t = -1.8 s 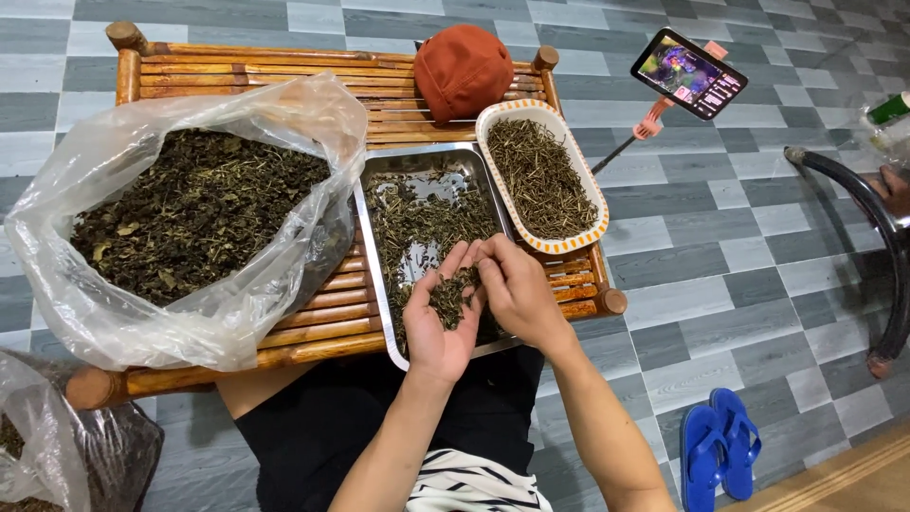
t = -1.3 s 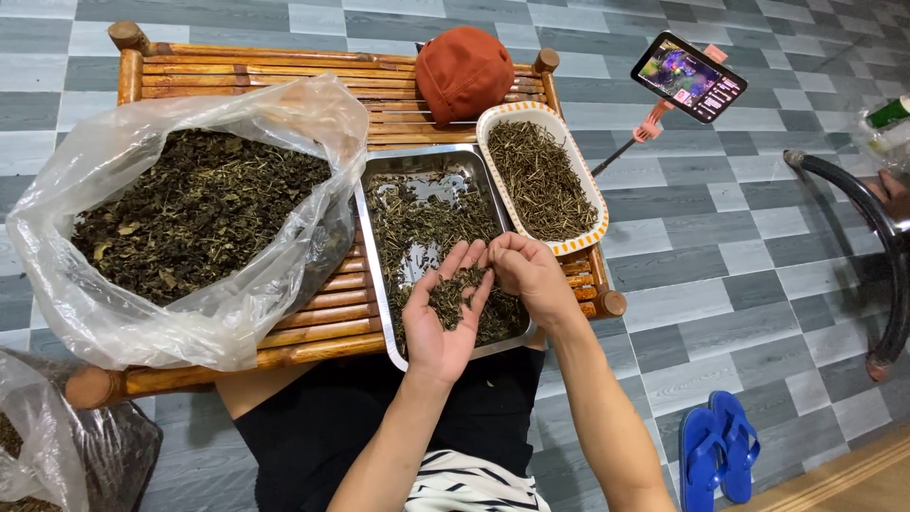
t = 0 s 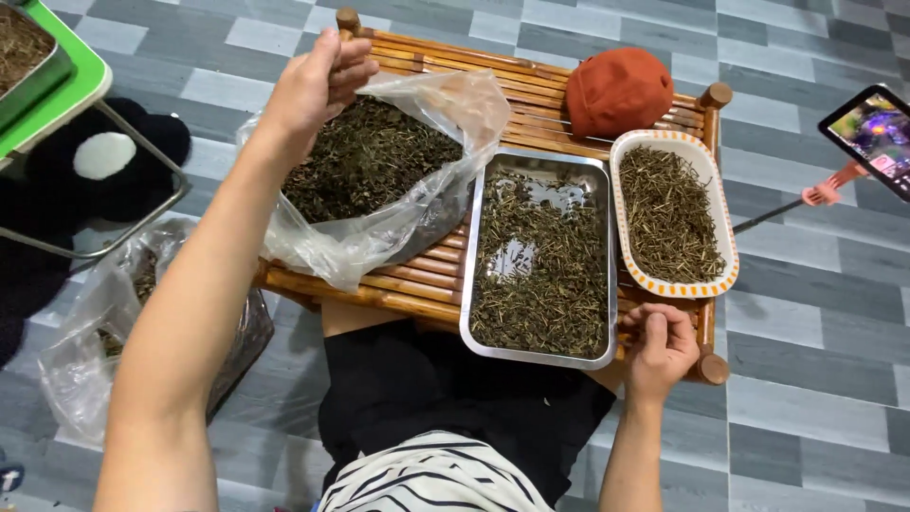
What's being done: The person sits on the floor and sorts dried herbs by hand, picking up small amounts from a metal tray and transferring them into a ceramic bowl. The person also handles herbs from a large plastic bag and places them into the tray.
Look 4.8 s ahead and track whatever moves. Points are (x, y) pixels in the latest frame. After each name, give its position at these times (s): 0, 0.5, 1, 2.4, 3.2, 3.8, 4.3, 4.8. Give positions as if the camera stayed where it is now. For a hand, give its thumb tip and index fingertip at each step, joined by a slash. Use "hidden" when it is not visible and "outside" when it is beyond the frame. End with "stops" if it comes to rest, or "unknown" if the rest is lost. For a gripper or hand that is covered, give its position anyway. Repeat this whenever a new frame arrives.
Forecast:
left hand: (332, 32)/(373, 46) (372, 171)/(381, 146) (382, 147)/(382, 149) (571, 346)/(600, 279) (531, 335)/(569, 261) (523, 319)/(563, 265) (530, 258)/(561, 257) (548, 322)/(593, 330)

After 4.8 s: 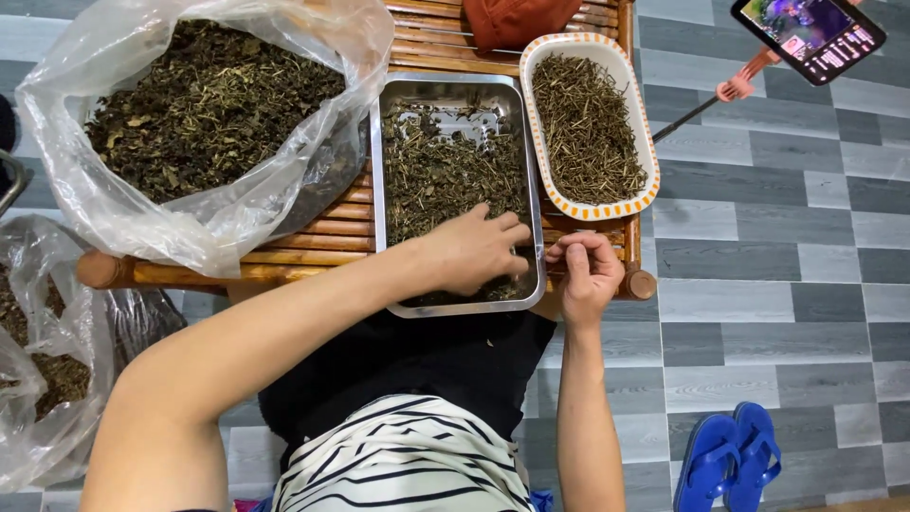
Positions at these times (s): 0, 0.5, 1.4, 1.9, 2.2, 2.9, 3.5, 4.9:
left hand: (472, 266)/(519, 266) (421, 281)/(481, 203) (451, 253)/(497, 224) (428, 216)/(467, 197) (413, 282)/(421, 264) (451, 296)/(455, 270) (468, 274)/(470, 273) (145, 95)/(136, 48)
right hand: (574, 240)/(563, 242) (576, 240)/(564, 242) (572, 241)/(563, 242) (552, 238)/(548, 243) (478, 270)/(479, 257) (483, 271)/(485, 261) (510, 259)/(502, 247) (485, 249)/(479, 236)

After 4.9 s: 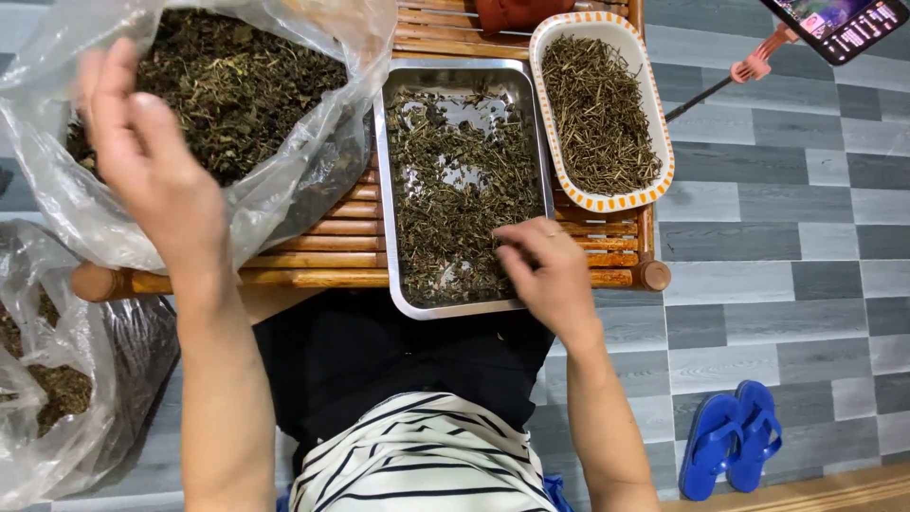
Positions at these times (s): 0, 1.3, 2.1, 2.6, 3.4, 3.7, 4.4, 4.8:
small pinch of dried herbs: hidden hidden (458, 262) (415, 256) (461, 261) stops
left hand: (140, 98)/(126, 44) (454, 239)/(462, 225) (447, 240)/(473, 220) (392, 236)/(417, 207) (437, 235)/(469, 212) (441, 236)/(474, 211) (435, 241)/(472, 215) (439, 242)/(476, 219)
right hand: (503, 247)/(496, 233) (484, 249)/(483, 241) (493, 230)/(478, 230) (460, 218)/(451, 191) (506, 221)/(480, 210) (510, 245)/(481, 239) (495, 237)/(488, 236) (518, 229)/(507, 220)

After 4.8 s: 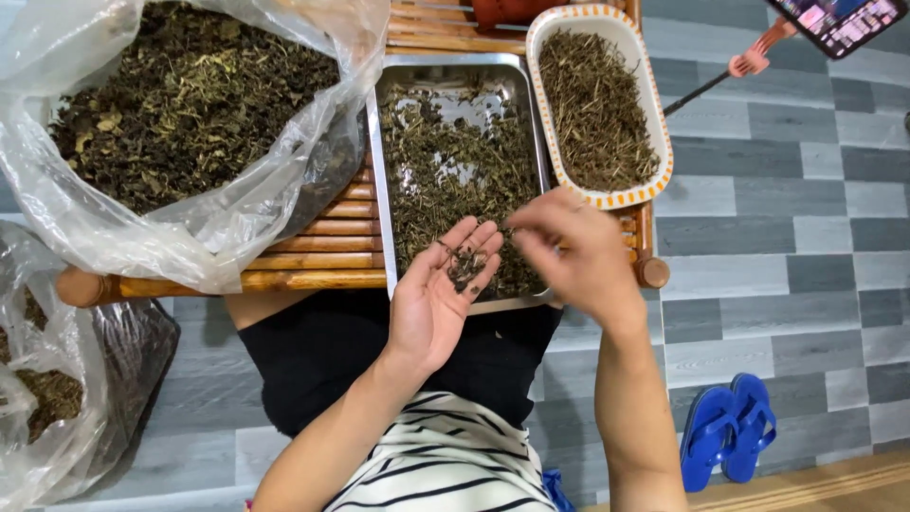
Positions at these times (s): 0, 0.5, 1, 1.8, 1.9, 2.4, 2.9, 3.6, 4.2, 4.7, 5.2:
small pinch of dried herbs: (464, 266) (463, 268) (463, 264) (459, 274) (456, 273) (459, 278) (453, 273) (445, 273) stops
right hand: (517, 231)/(506, 223) (492, 241)/(488, 241) (495, 244)/(487, 241) (478, 259)/(482, 260) (487, 258)/(489, 262) (604, 179)/(597, 169) (472, 287)/(464, 289) (506, 256)/(479, 261) (504, 255)/(475, 250) (495, 262)/(468, 257) (497, 263)/(471, 261)

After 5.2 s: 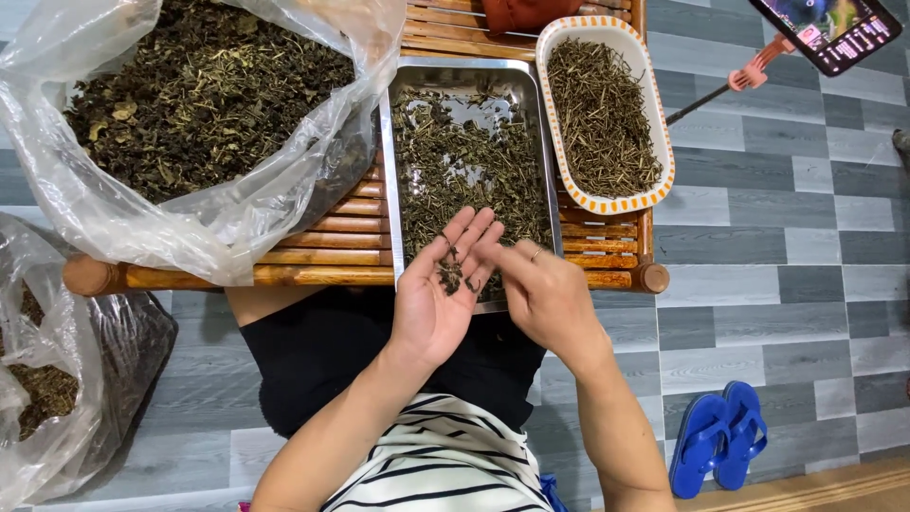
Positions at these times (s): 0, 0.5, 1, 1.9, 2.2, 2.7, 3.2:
small pinch of dried herbs: (451, 273) (448, 250) hidden hidden hidden hidden hidden
left hand: (444, 239)/(472, 209) (440, 211)/(469, 195) (214, 67)/(246, 115) (416, 204)/(438, 175) (435, 186)/(458, 190) (435, 157)/(460, 160) (435, 165)/(471, 155)
right hand: (506, 259)/(479, 257) (521, 264)/(505, 252) (506, 252)/(506, 230) (454, 199)/(450, 182) (466, 190)/(444, 187) (496, 151)/(480, 154) (465, 194)/(457, 168)

